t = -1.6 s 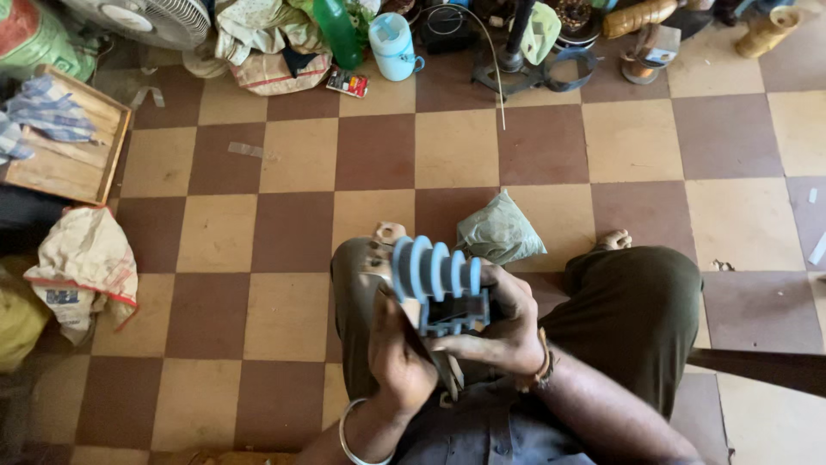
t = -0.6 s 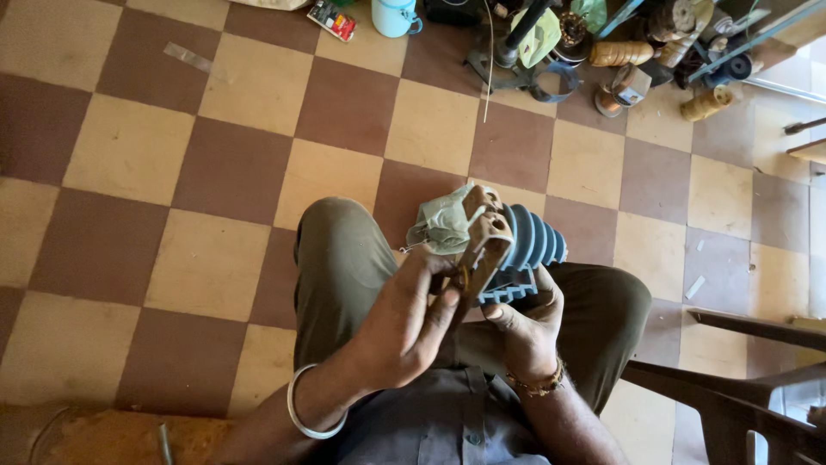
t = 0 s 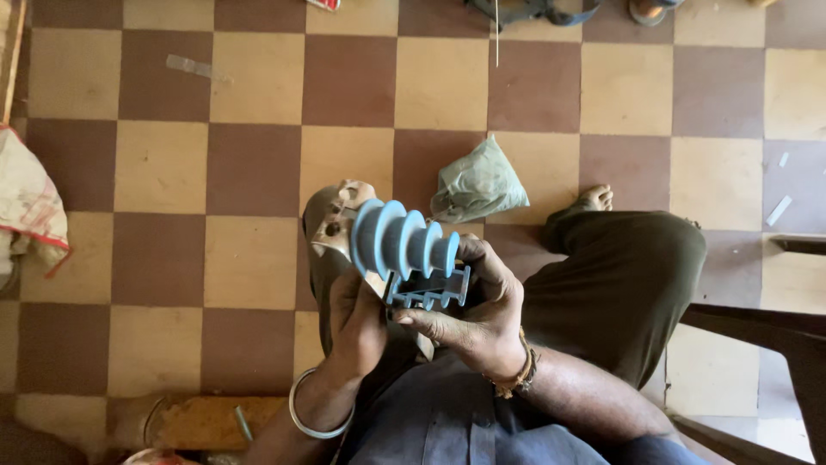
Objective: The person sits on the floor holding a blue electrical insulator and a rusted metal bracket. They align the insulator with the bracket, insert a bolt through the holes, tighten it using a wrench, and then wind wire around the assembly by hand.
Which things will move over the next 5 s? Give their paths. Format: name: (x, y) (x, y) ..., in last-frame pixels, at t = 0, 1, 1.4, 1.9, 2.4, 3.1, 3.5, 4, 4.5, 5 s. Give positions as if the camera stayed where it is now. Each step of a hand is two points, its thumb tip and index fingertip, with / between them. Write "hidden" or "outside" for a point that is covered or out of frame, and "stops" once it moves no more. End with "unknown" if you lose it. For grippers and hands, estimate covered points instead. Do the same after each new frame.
rusted metal bracket with blue ribbed insulators: (390, 252) (378, 264) (378, 262) (386, 264) (386, 272) (381, 263) (387, 276) (415, 290) (432, 297) (434, 303)
left hand: (377, 263)/(404, 253) (370, 279)/(390, 255) (370, 275)/(392, 264) (378, 289)/(397, 269) (382, 300)/(400, 280) (374, 284)/(386, 259) (374, 295)/(390, 269) (392, 319)/(384, 265) (405, 315)/(421, 281) (405, 308)/(415, 301)
right hand: (409, 320)/(436, 251) (402, 332)/(442, 271) (405, 331)/(442, 275) (408, 333)/(450, 283) (411, 340)/(456, 285) (410, 335)/(451, 281) (410, 340)/(455, 284) (437, 366)/(478, 280) (434, 362)/(454, 308) (445, 366)/(457, 300)

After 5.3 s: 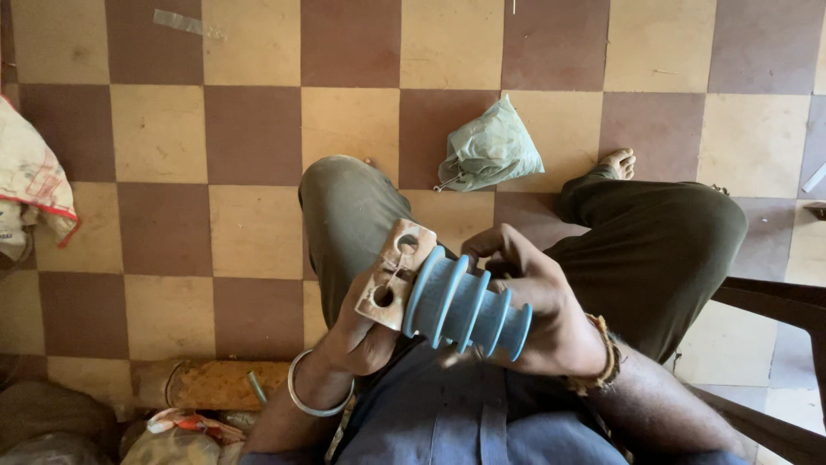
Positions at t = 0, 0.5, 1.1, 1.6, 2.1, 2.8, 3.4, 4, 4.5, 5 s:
rusted metal bracket with blue ribbed insulators: (441, 300) (447, 328) (439, 323) (457, 338) (453, 349) (462, 334) (444, 283) (434, 289) (429, 285) (401, 255)
left hand: (404, 287)/(426, 268) (376, 296)/(420, 279) (370, 284)/(409, 288) (429, 333)/(405, 323) (422, 371)/(410, 306) (422, 340)/(406, 327) (406, 296)/(410, 287) (392, 296)/(413, 289) (394, 293)/(403, 270) (408, 332)/(403, 241)
right hand: (489, 309)/(468, 271) (460, 355)/(465, 318) (494, 448)/(470, 323) (490, 450)/(485, 325) (476, 364)/(493, 325) (453, 390)/(478, 344) (453, 332)/(458, 304) (438, 346)/(451, 314) (427, 340)/(445, 307) (423, 331)/(436, 291)

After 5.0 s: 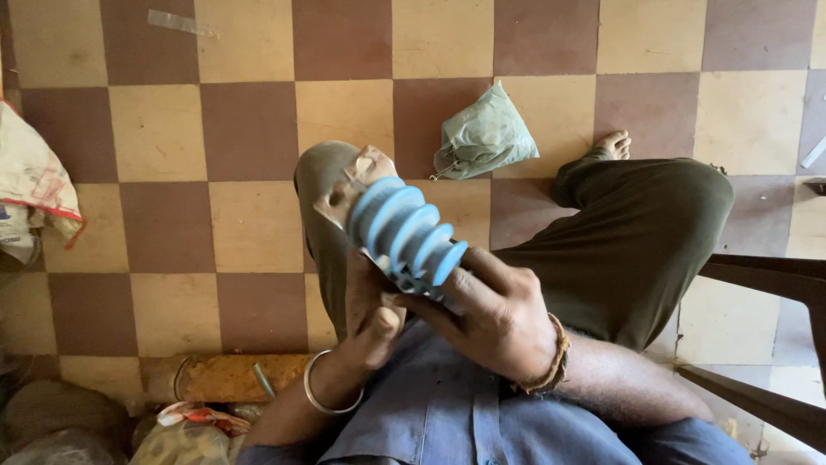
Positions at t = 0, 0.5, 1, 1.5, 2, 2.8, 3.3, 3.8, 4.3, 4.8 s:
rusted metal bracket with blue ribbed insulators: (390, 232) (330, 213) (331, 289) (333, 287) (384, 134) (455, 63) (408, 150) (384, 235) (386, 206) (375, 203)
left hand: (398, 306)/(392, 220) (390, 240)/(341, 215) (272, 336)/(328, 211) (281, 317)/(373, 227) (319, 134)/(424, 114) (403, 79)/(471, 82) (335, 175)/(385, 149) (393, 251)/(395, 200) (338, 225)/(365, 213) (390, 258)/(375, 238)
right hand: (414, 307)/(424, 266) (435, 328)/(458, 284) (444, 305)/(435, 271) (423, 314)/(415, 293) (435, 173)/(427, 149) (477, 91)/(483, 72) (457, 184)/(459, 161) (438, 260)/(447, 247) (424, 260)/(441, 242) (423, 255)/(436, 237)

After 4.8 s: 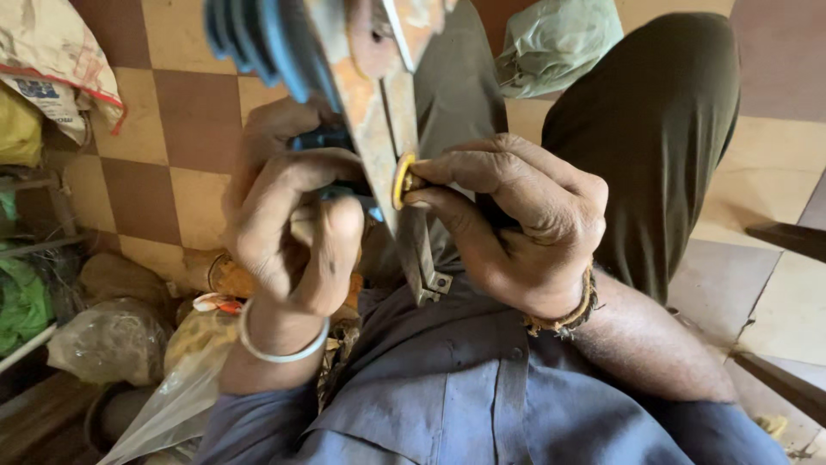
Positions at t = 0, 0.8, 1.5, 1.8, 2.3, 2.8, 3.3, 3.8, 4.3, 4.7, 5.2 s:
rusted metal bracket with blue ribbed insulators: (355, 110) (264, 125) (286, 71) (269, 59) (271, 57) (315, 71) (305, 74) (269, 67) (282, 66) (279, 78) (289, 97)
left hand: (361, 193)/(356, 161) (344, 242)/(288, 188) (325, 180)/(304, 145) (315, 162)/(294, 137) (317, 158)/(300, 130) (340, 181)/(319, 151) (335, 191)/(318, 161) (313, 187)/(298, 156) (325, 193)/(311, 156) (309, 191)/(300, 165) (328, 203)/(310, 178)
right hand: (421, 193)/(439, 171) (364, 199)/(368, 167) (356, 157)/(353, 121) (340, 144)/(337, 108) (380, 154)/(355, 108) (391, 168)/(380, 130) (366, 194)/(373, 149) (334, 174)/(353, 148) (304, 123)/(339, 127) (374, 197)/(372, 157) (364, 209)/(381, 171)

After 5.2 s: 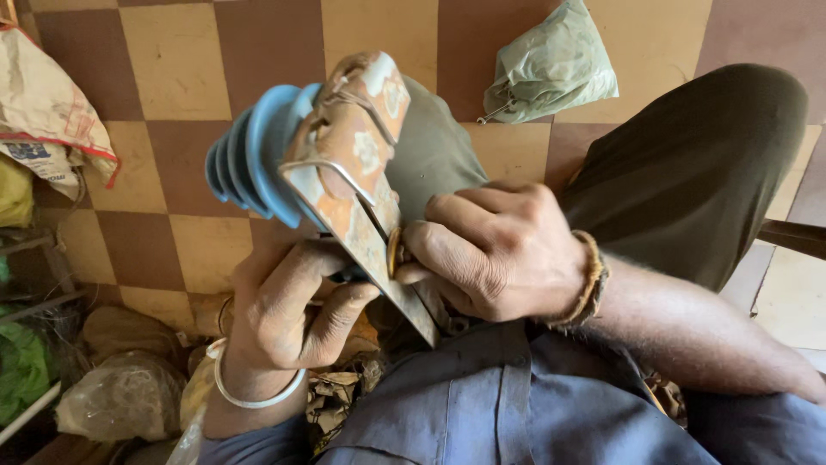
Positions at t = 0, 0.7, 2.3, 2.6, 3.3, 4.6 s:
rusted metal bracket with blue ribbed insulators: (336, 181) (356, 169) (358, 183) (314, 188) (313, 270) (359, 163)
small steel wrench: (492, 115) (492, 115) (492, 115) (492, 115) (489, 100) (530, 27)
left hand: (379, 276)/(358, 252) (403, 277)/(377, 252) (389, 283)/(368, 255) (345, 265)/(331, 251) (401, 245)/(383, 217) (378, 239)/(367, 227)
right hand: (413, 277)/(431, 244) (402, 246)/(409, 227) (552, 34)/(545, 77) (520, 90)/(522, 91) (492, 101)/(492, 105) (511, 53)/(521, 35)

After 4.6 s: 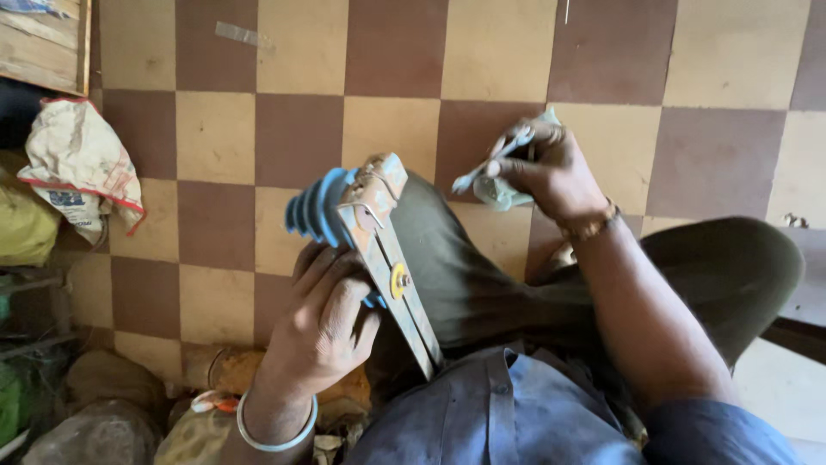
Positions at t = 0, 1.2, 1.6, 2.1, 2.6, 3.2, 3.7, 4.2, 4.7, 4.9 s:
rusted metal bracket with blue ribbed insulators: (365, 239) (344, 289) (349, 293) (366, 284) (364, 277) (361, 269) (356, 263) (355, 263) (351, 270) (352, 269)
small steel wrench: (490, 161) (427, 311) (412, 339) (419, 333) (414, 340) (416, 321) (415, 304) (417, 304) (413, 313) (408, 320)
left hand: (375, 300)/(367, 290) (365, 330)/(354, 336) (369, 333)/(360, 333) (373, 324)/(370, 320) (375, 316)/(371, 312) (376, 311)/(367, 310) (375, 305)/(363, 307) (375, 305)/(364, 302) (373, 309)/(378, 298) (377, 307)/(376, 296)
right hand: (487, 164)/(495, 152) (434, 288)/(431, 276) (435, 299)/(421, 286) (436, 310)/(423, 297) (430, 312)/(412, 299) (431, 298)/(419, 282) (431, 284)/(424, 275) (432, 286)/(425, 274) (424, 295)/(415, 280) (418, 305)/(406, 290)

